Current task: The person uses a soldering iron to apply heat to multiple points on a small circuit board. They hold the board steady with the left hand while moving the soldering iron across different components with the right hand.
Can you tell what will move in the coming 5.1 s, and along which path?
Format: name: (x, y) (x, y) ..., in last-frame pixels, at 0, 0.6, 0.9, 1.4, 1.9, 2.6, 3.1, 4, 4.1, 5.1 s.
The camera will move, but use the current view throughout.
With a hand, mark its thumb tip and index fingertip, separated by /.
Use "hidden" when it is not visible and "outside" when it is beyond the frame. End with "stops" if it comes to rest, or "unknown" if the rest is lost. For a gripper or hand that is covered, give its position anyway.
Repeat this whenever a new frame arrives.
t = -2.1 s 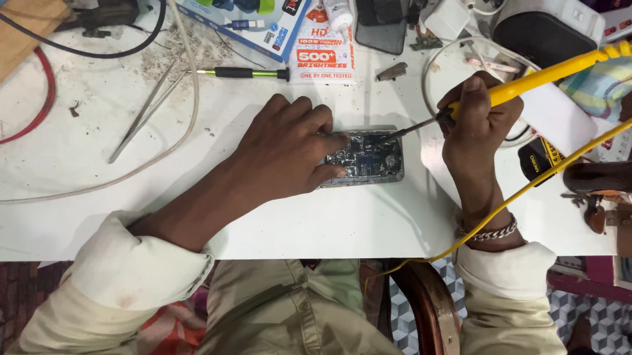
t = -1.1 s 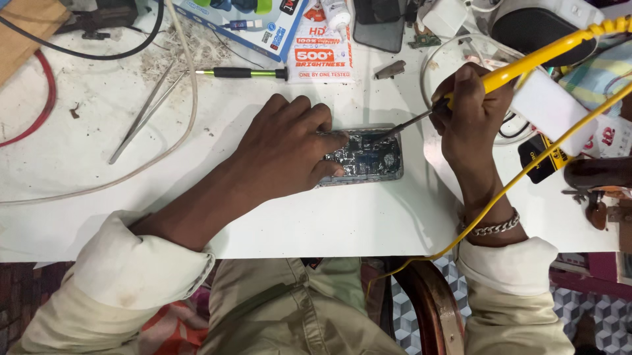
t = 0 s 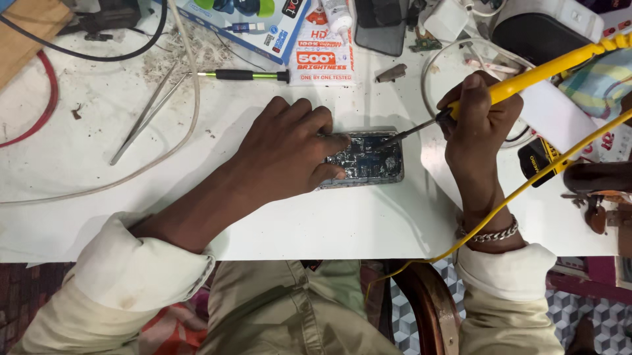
yellow soldering iron: (499, 93) (498, 95) (505, 96) (501, 97) (500, 95) (485, 85) (497, 90) (497, 93) (493, 94) (485, 92)
right hand: (476, 75)/(447, 111) (475, 78)/(449, 116) (485, 77)/(456, 107) (478, 79)/(451, 115) (478, 77)/(451, 109) (466, 71)/(443, 103) (478, 71)/(448, 105) (472, 74)/(447, 111) (473, 77)/(447, 110) (462, 73)/(433, 105)

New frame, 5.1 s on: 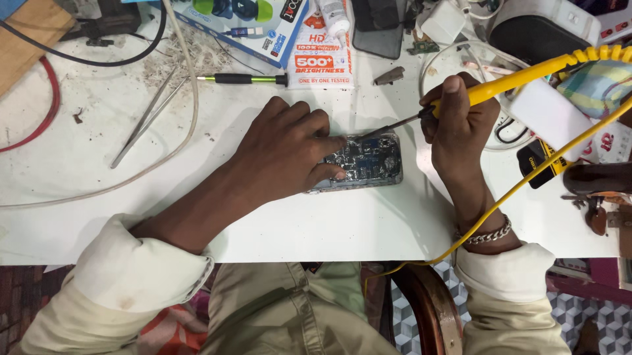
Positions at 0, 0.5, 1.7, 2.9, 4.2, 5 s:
yellow soldering iron: (480, 94) (479, 94) (481, 95) (488, 100) (493, 95) (490, 82)
right hand: (457, 75)/(429, 107) (456, 77)/(429, 108) (458, 77)/(431, 108) (463, 81)/(441, 114) (469, 78)/(446, 109) (470, 66)/(447, 100)

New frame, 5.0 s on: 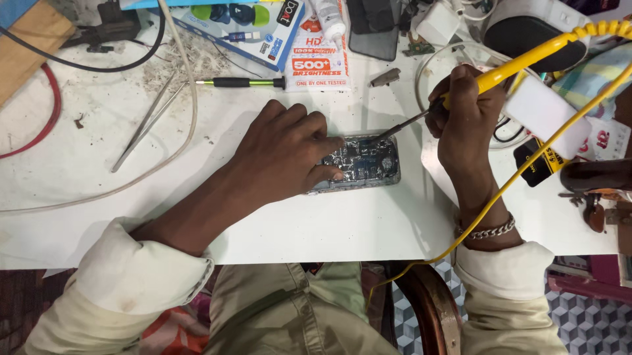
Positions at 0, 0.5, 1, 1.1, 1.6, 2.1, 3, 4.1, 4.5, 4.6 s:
yellow soldering iron: (484, 83) (458, 83) (478, 84) (485, 82) (465, 89) (465, 94) (472, 101) (452, 81) stops
left hand: (336, 180)/(336, 145) (334, 184)/(336, 147) (337, 182)/(338, 146) (335, 182)/(336, 147) (335, 183)/(336, 148) (335, 182)/(336, 146) (334, 182)/(336, 149) (319, 175)/(349, 177) (331, 182)/(348, 169) (333, 183)/(345, 171)
right hand: (464, 67)/(443, 101) (440, 71)/(423, 106) (459, 67)/(439, 103) (466, 65)/(442, 102) (443, 75)/(425, 112) (447, 79)/(422, 114) (447, 83)/(427, 117) (435, 69)/(416, 106) stops

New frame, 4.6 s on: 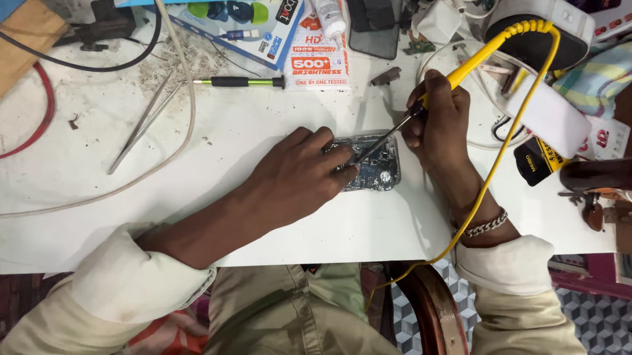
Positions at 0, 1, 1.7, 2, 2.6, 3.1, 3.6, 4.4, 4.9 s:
yellow soldering iron: (453, 80) (479, 89) (464, 88) (458, 88) (461, 87) (473, 85) (468, 86) (465, 87) (454, 89)
right hand: (435, 70)/(416, 106) (468, 75)/(447, 104) (450, 77)/(428, 107) (441, 81)/(422, 112) (445, 78)/(425, 106) (456, 77)/(437, 100) (455, 76)/(433, 100) (452, 77)/(430, 103) (437, 82)/(418, 111)

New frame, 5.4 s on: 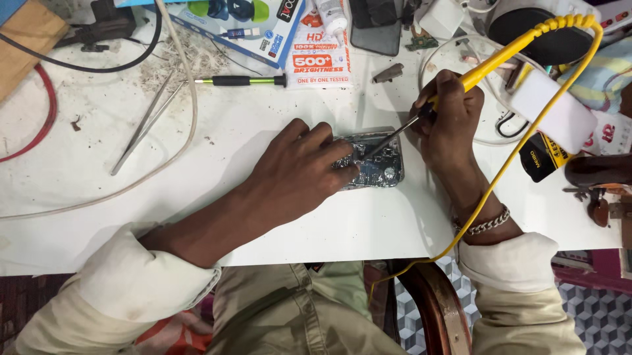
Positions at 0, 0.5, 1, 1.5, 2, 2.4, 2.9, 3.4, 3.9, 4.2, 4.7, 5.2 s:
yellow soldering iron: (465, 83) (462, 83) (458, 92) (459, 137) (480, 107) (464, 102) (459, 101) (456, 102) (448, 97) (453, 96) (433, 96) (457, 94)
left hand: (332, 175)/(347, 170) (333, 177)/(347, 169) (331, 176)/(347, 168) (330, 174)/(343, 170) (341, 183)/(346, 158) (345, 189)/(343, 156) (343, 190)/(342, 156) (343, 192)/(342, 157) (343, 192)/(341, 157) (343, 192)/(337, 160) (341, 188)/(331, 167) (341, 187)/(332, 168)
right hand: (449, 74)/(431, 103) (440, 74)/(424, 107) (434, 84)/(425, 111) (412, 128)/(413, 145) (452, 93)/(442, 121) (440, 92)/(423, 122) (432, 90)/(415, 119) (429, 89)/(412, 120) (426, 83)/(408, 119) (436, 81)/(413, 117) (411, 88)/(396, 121) (441, 75)/(418, 112)

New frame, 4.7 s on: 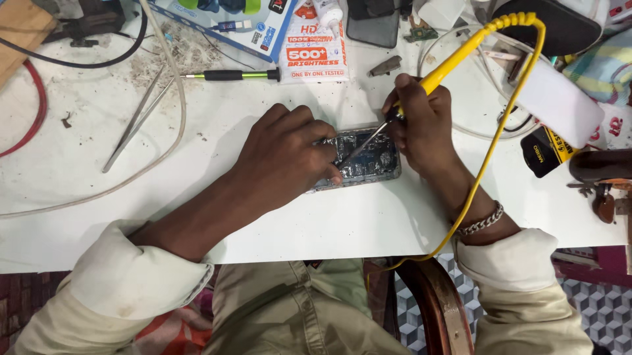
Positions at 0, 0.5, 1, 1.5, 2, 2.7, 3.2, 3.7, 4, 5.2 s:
yellow soldering iron: (429, 85) (453, 82) (458, 94) (453, 124) (432, 138) (439, 83) (443, 92) (439, 99) (439, 84) (434, 109)
right hand: (405, 77)/(391, 112) (436, 62)/(413, 102) (436, 78)/(412, 111) (421, 110)/(412, 133) (376, 123)/(382, 140) (406, 70)/(394, 109) (410, 78)/(400, 113) (404, 88)/(393, 119) (406, 73)/(395, 110) (393, 99)/(396, 131)

